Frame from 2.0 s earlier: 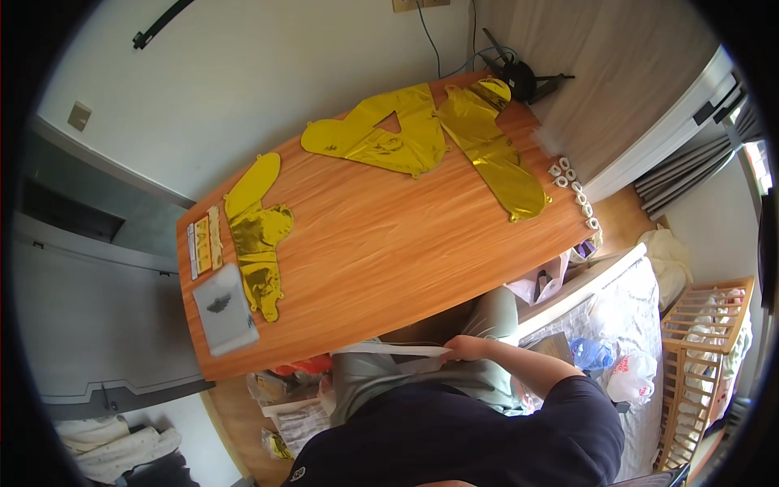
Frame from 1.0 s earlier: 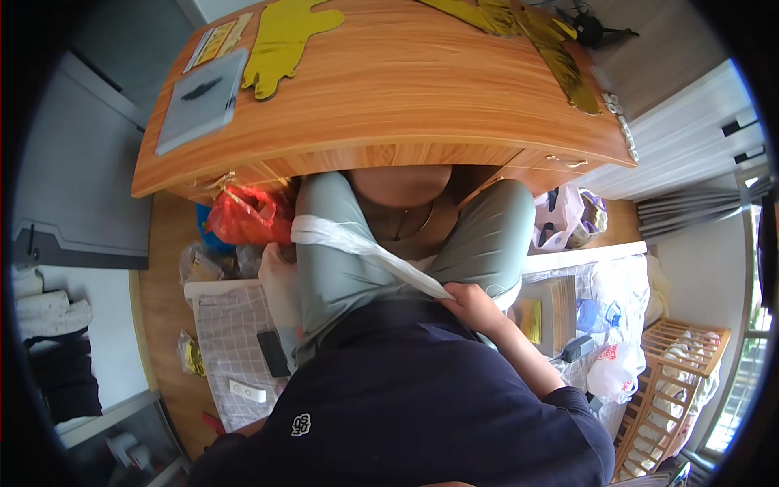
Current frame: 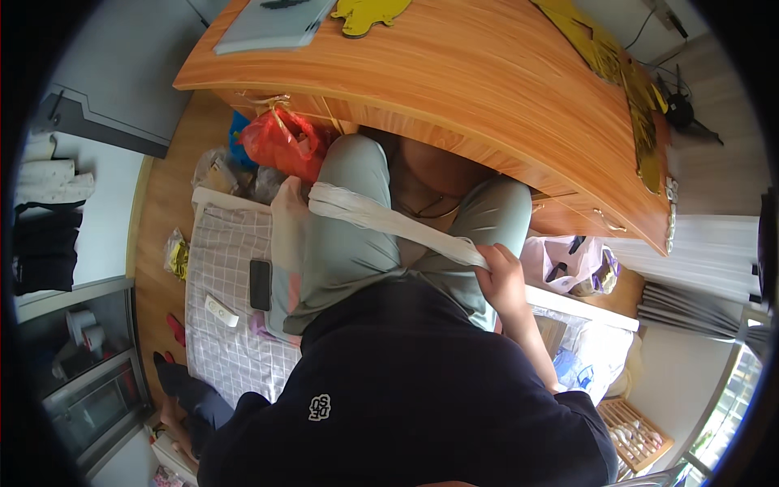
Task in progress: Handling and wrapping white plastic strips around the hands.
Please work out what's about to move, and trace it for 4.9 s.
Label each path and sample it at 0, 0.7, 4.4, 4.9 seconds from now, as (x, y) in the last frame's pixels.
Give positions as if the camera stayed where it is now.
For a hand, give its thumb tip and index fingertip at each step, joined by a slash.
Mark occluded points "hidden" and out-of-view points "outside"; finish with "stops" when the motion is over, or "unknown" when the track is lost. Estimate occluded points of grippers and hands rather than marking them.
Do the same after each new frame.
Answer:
bundle of white plastic strips: (399, 225) (423, 231) stops
thin white plastic strip: hidden hidden (438, 207) (422, 223)
left hand: (300, 345)/(300, 346) (406, 251)/(427, 203) (237, 164)/(227, 185) (251, 192)/(238, 201)
right hand: (481, 265)/(479, 250) (476, 262)/(474, 242) (730, 283)/(727, 286) (657, 269)/(651, 271)

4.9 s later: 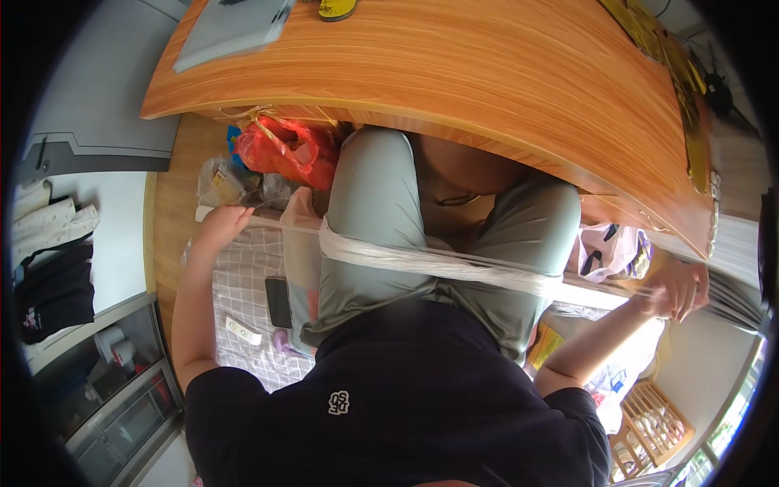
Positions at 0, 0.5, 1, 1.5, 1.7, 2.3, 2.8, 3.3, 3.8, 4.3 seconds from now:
thin white plastic strip: (450, 254) (450, 230) (502, 240) (457, 185) (459, 189) (442, 221) (451, 227) (433, 224) (447, 229) (416, 257)
left hand: (252, 212)/(239, 222) (260, 205)/(250, 203) (481, 246)/(497, 222) (468, 202)/(473, 198) (456, 187)/(470, 201) (446, 198)/(456, 205) (417, 225)/(446, 225) (412, 239)/(442, 231) (438, 252)/(442, 220) (382, 230)/(430, 245)
right hand: (705, 303)/(699, 303) (690, 284)/(668, 269) (504, 233)/(477, 158) (477, 220)/(462, 216) (471, 217)/(467, 236) (454, 228)/(449, 231) (467, 226)/(454, 243) (454, 237)/(445, 254) (452, 248)/(441, 265) (454, 248)/(445, 272)

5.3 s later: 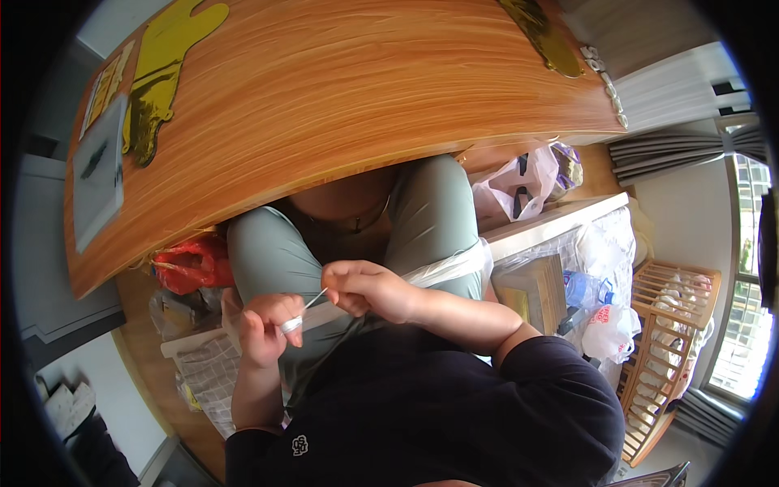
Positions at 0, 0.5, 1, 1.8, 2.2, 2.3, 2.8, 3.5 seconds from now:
thin white plastic strip: (292, 324) (305, 288) (308, 281) (335, 283) (352, 291) (357, 293) (353, 283) (578, 105)
left hand: (259, 312)/(304, 314) (298, 310)/(292, 296) (324, 294)/(308, 288) (344, 291)/(348, 284) (359, 299)/(361, 298) (361, 301)/(364, 302) (351, 294)/(327, 286) (368, 313)/(355, 270)
right hand: (330, 287)/(335, 307) (324, 295)/(332, 316) (327, 280)/(325, 296) (347, 278)/(338, 269) (331, 273)/(352, 282) (332, 274)/(358, 285) (352, 263)/(337, 263) (587, 111)/(586, 101)

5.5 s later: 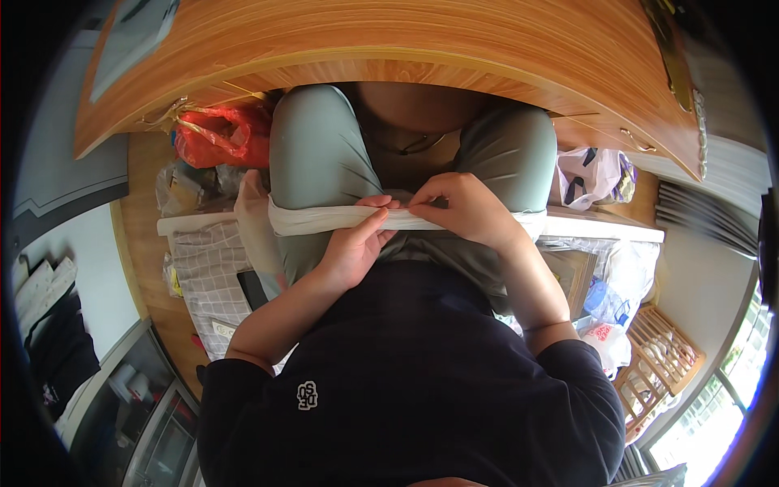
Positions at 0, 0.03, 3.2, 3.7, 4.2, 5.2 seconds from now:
thin white plastic strip: hidden hidden (402, 110) (406, 126) (443, 174) (437, 193)
left hand: (377, 211)/(383, 199) (378, 211)/(384, 199) (132, 141)/(142, 172) (132, 150)/(141, 179) (164, 173)/(167, 198) (430, 194)/(423, 176)

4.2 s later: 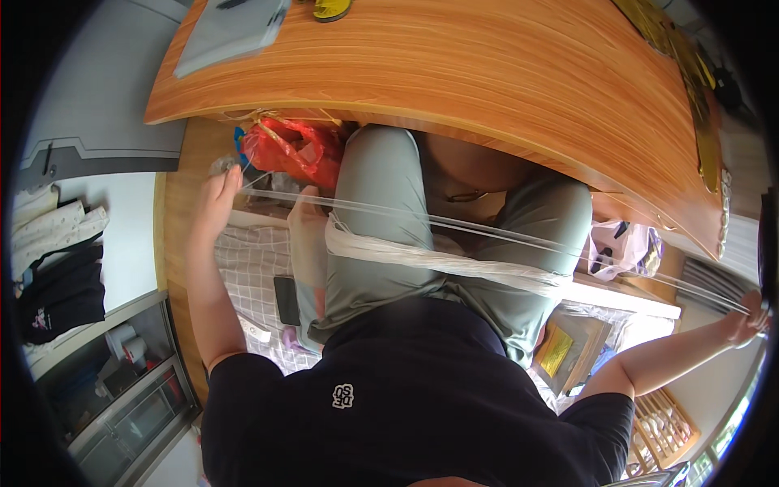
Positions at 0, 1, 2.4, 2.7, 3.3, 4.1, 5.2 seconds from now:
thin white plastic strip: (487, 230) (486, 249) (446, 227) (462, 218) (443, 256) (457, 225) (407, 196)
left hand: (234, 168)/(230, 192) (479, 249)/(477, 233) (446, 194)/(451, 203) (455, 214)/(448, 214) (414, 262)/(429, 273) (450, 250)/(446, 237) (411, 236)/(418, 233)

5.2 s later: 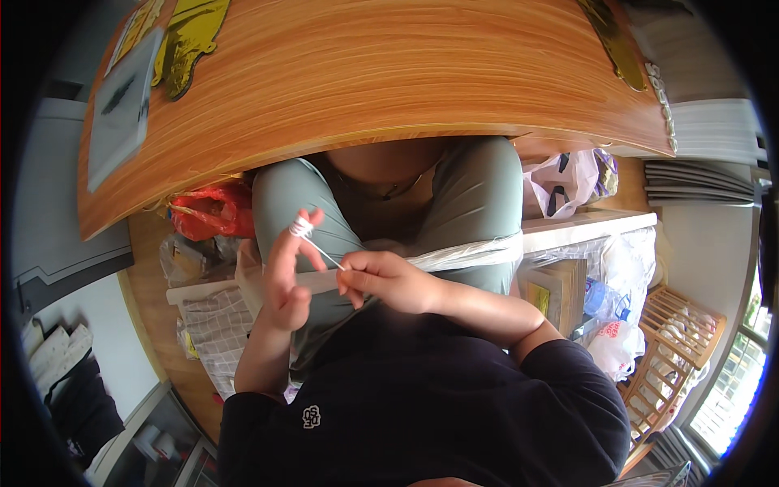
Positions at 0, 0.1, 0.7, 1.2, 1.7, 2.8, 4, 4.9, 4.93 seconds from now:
thin white plastic strip: (302, 229) (319, 302) (321, 251) (309, 288) (347, 267) (371, 250) (383, 273) (368, 241) (369, 238)
left hand: (308, 270)/(326, 259) (280, 276)/(319, 271) (288, 273)/(323, 267) (273, 276)/(311, 283) (342, 280)/(340, 270) (371, 259)/(367, 252) (384, 283)/(381, 271) (364, 250)/(344, 237) (366, 253)/(346, 237)
right hand: (346, 276)/(348, 293) (357, 268)/(356, 286) (351, 284)/(354, 297) (363, 252)/(362, 272) (359, 263)/(360, 280) (370, 236)/(373, 243) (382, 262)/(386, 258) (385, 242)/(382, 238) (386, 241)/(384, 236)

